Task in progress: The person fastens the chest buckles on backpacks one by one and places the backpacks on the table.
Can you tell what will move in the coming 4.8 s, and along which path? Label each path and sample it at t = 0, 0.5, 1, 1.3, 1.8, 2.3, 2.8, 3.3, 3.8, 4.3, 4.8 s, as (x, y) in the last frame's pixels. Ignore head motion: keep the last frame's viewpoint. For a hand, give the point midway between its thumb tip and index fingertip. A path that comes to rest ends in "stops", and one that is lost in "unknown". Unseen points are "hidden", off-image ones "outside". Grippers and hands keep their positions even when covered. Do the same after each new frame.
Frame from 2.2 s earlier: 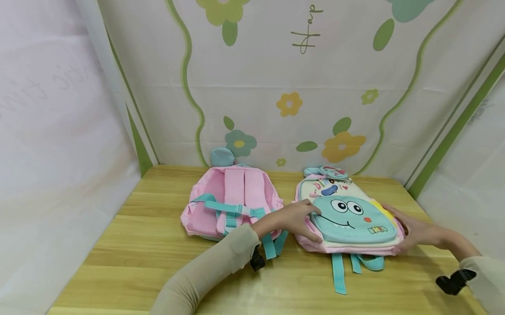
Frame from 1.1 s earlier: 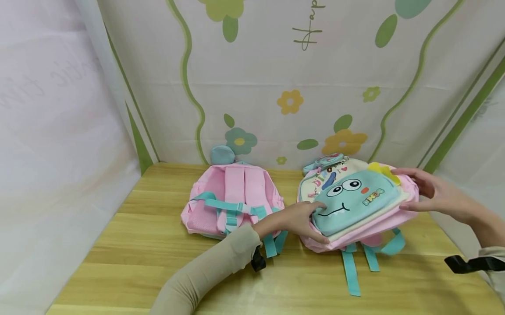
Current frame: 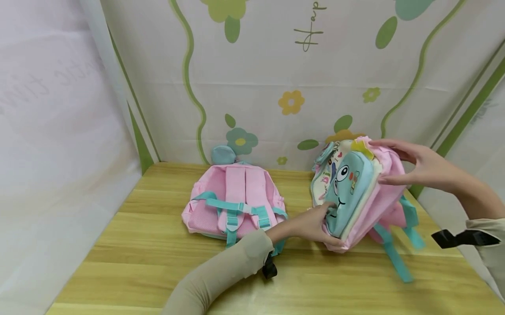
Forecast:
pink backpack with teal dinosaur pocket: (357, 192) (349, 190) (341, 190) (335, 190) (330, 189) (331, 190) (325, 191) (320, 192) (316, 193) (306, 193) (295, 194)
left hand: (342, 225) (337, 222) (330, 186) (328, 155) (328, 149) (331, 153) (322, 154) (316, 156) (307, 156) (293, 157) (278, 162)
right hand: (381, 163) (363, 157) (349, 156) (339, 158) (331, 157) (333, 158) (332, 164) (331, 172) (333, 192) (328, 204) (320, 214)

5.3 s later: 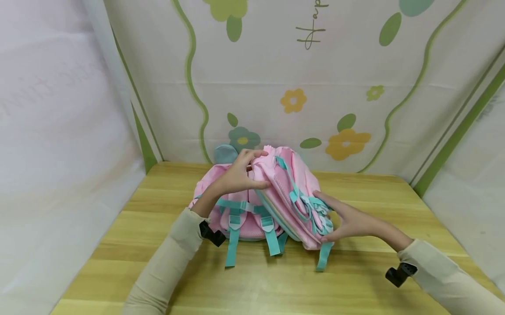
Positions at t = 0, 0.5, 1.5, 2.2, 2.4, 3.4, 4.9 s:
pink backpack with teal dinosaur pocket: (293, 196) (301, 200) (329, 205) (337, 209) (337, 209) (328, 208) (320, 207)
left hand: (269, 170) (276, 181) (303, 197) (301, 214) (302, 213) (292, 220) (300, 203)
right hand: (318, 215) (329, 218) (364, 224) (378, 222) (379, 222) (368, 220) (356, 219)

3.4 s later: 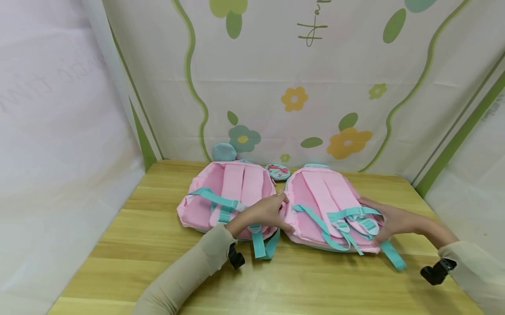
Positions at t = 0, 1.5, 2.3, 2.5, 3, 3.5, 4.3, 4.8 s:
left hand: (292, 220) (301, 204) (342, 207) (343, 210) (344, 215) (346, 218) (347, 218) (341, 214)
right hand: (369, 221) (357, 219) stops

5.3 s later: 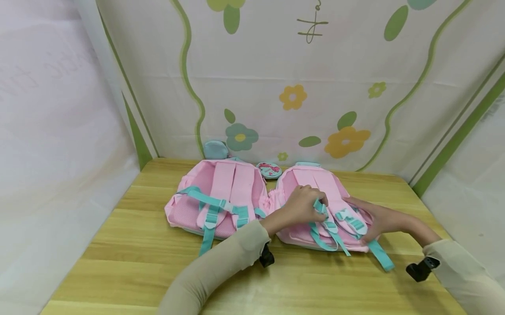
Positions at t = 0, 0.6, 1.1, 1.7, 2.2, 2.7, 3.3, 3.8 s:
left hand: (328, 214) (319, 215) (317, 213) (314, 213) stops
right hand: (356, 222) (357, 221) (355, 221) (345, 218) (344, 221) (344, 219) stops

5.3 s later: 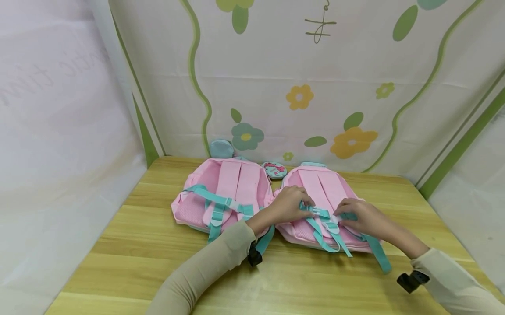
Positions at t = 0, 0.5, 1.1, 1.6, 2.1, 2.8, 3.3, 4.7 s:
left hand: (316, 213) (320, 209) (329, 209) stops
right hand: (339, 222) (343, 218) (345, 208) (346, 205) (345, 205) (343, 208) stops

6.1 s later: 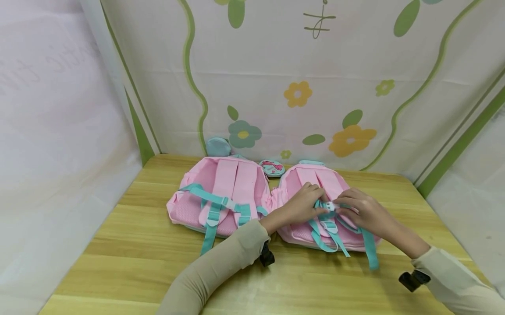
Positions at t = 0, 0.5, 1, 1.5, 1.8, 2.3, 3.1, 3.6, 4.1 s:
left hand: (329, 210) (329, 211) (329, 210) (330, 210) (331, 209) (332, 210) (330, 214) (325, 217) (323, 219)
right hand: (337, 209) (335, 209) (337, 209) (336, 209) (336, 209) (335, 209) (336, 214) (335, 218) (333, 220)

